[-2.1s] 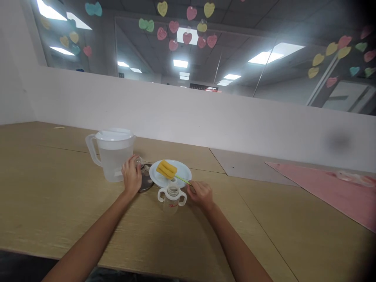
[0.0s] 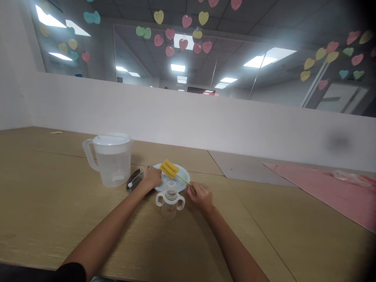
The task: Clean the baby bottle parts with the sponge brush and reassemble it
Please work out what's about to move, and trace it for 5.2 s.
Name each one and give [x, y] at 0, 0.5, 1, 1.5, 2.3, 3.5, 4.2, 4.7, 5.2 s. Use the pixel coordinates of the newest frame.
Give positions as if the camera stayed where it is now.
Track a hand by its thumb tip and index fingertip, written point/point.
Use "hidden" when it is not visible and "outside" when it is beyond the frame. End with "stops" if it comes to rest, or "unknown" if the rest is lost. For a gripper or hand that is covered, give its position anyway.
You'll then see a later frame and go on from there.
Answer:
white collar ring with nipple: [171, 185] [171, 185] [171, 185] [171, 185] hidden [143, 164] [141, 184] stops
left hand: [158, 179]/[160, 179] [151, 174]/[153, 170] [140, 169]/[140, 162] [144, 171]/[142, 170] [173, 185]/[171, 186] [143, 166]/[145, 166] [145, 182]/[141, 175] [166, 197]/[165, 181] [175, 211]/[172, 192]

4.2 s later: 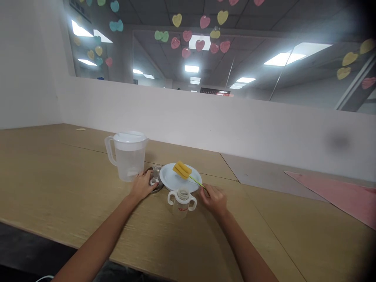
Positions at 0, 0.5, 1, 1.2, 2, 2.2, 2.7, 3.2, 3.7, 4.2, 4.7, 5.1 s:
yellow sponge brush with green handle: [189, 175] [189, 176] [189, 175] [190, 175] [184, 178] [182, 183] [181, 184] [186, 176] [210, 175] [204, 180] [205, 177] [202, 173]
clear baby bottle with white handles: [182, 203] [182, 203] [181, 202] [182, 204] [158, 177] [157, 176] [163, 177] [164, 167] [165, 163] [183, 201] stops
left hand: [157, 180]/[154, 172] [178, 197]/[177, 180] [186, 211]/[183, 193] [186, 214]/[185, 195] [167, 179]/[156, 162] [163, 177]/[161, 165] [167, 180]/[175, 173] [165, 168]/[175, 163] [171, 166]/[167, 155] [188, 210]/[185, 190] [188, 208]/[185, 189] [170, 180]/[170, 172]
right hand: [202, 186]/[201, 187] [202, 186]/[201, 187] [202, 186]/[202, 186] [202, 186]/[202, 187] [199, 190]/[197, 188] [198, 190]/[197, 189] [194, 190]/[196, 192] [200, 186]/[200, 186] [217, 183]/[217, 188] [208, 190]/[209, 194] [208, 184]/[205, 185] [199, 185]/[194, 186]

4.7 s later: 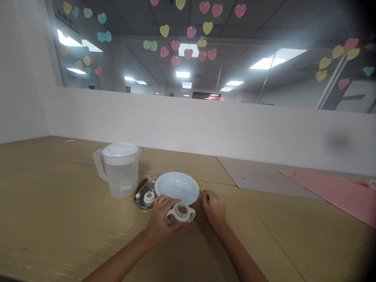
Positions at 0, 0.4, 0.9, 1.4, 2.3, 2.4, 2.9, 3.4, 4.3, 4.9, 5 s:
yellow sponge brush with green handle: [200, 186] [198, 196] stops
clear bottle straw with disc and white weight: [142, 190] [142, 190] hidden hidden [149, 178] [151, 179] [165, 187] [165, 193] [166, 195] [167, 197] [169, 198]
thin wire straw brush: [183, 190] [183, 190] [183, 190] [181, 192] [184, 192] [184, 193] [186, 189] [174, 217] [175, 208] stops
left hand: [185, 222]/[181, 202] [164, 193]/[164, 183] [152, 186]/[149, 193] [153, 185]/[148, 192] [146, 179]/[150, 177] [150, 178]/[154, 177] [166, 186]/[171, 184] [165, 190]/[171, 188] [166, 193]/[174, 193] [168, 195]/[175, 194] [168, 196]/[176, 194]
right hand: [205, 192]/[202, 193] [195, 195]/[191, 196] [193, 194]/[187, 202] [191, 194]/[191, 204] [192, 194]/[189, 193] [193, 192]/[188, 196] [193, 241]/[193, 235] [175, 266]/[185, 257] [179, 237]/[180, 237] [177, 230]/[180, 232] [176, 232]/[179, 233]

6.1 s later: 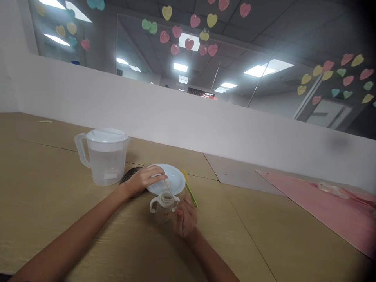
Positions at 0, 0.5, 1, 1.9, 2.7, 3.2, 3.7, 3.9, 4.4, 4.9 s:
white collar ring with nipple: [135, 186] [135, 186] [135, 186] [135, 186] [138, 176] [172, 222] [177, 212] [178, 212] [168, 195] [168, 194]
clear bottle straw with disc and white weight: [162, 175] [164, 167] [164, 180] [169, 198] [169, 198] [169, 198] [169, 198] [169, 198] hidden hidden
thin wire straw brush: [170, 190] [190, 188] [184, 187] [177, 185] [170, 183] stops
left hand: [159, 178]/[166, 177] [159, 167]/[164, 167] [167, 179]/[167, 181] [161, 182]/[166, 180] [135, 172]/[132, 175] [165, 220]/[169, 218] [173, 212]/[172, 212] [173, 219]/[175, 217] [167, 208]/[164, 180] [167, 207]/[165, 188]
right hand: [181, 211]/[173, 217] [194, 207]/[187, 214] [194, 185]/[189, 195] [185, 183]/[181, 191] [192, 183]/[187, 183] [164, 232]/[167, 207] [169, 221]/[177, 198] [176, 221]/[179, 198] [164, 201]/[172, 192] [171, 201]/[173, 194]

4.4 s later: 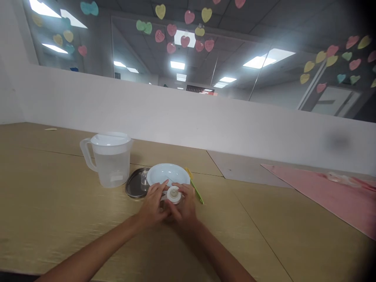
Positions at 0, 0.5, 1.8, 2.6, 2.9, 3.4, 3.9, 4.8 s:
left hand: [173, 207]/[169, 180] [173, 206]/[170, 187] [173, 207]/[172, 187] [173, 206]/[173, 187] [173, 207]/[175, 189] [174, 207]/[173, 189] [174, 207]/[173, 189] [171, 206]/[170, 189]
right hand: [170, 200]/[177, 191] [177, 199]/[178, 193] [176, 206]/[172, 205] [180, 190]/[172, 185] [180, 190]/[173, 188] [183, 188]/[181, 189] [178, 187]/[177, 190] [176, 193]/[177, 198]

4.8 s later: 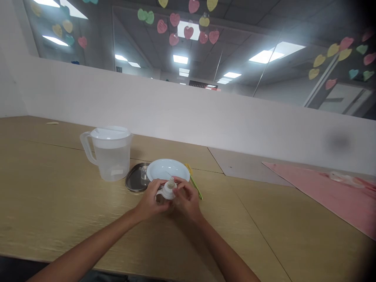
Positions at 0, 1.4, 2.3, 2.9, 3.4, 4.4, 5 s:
clear dome bottle cap: [145, 173] [145, 173] [145, 173] [144, 174] [143, 175] [167, 184] [170, 186]
left hand: [170, 201]/[169, 183] [170, 201]/[167, 178] [144, 176]/[145, 173] [146, 176]/[147, 167] [145, 177]/[147, 168] [167, 190]/[170, 176] [170, 193]/[169, 174]
right hand: [175, 188]/[177, 192] [172, 193]/[174, 200] [178, 191]/[177, 196] [181, 186]/[182, 191] [184, 184]/[185, 193] [183, 186]/[180, 188] [177, 193]/[175, 195]

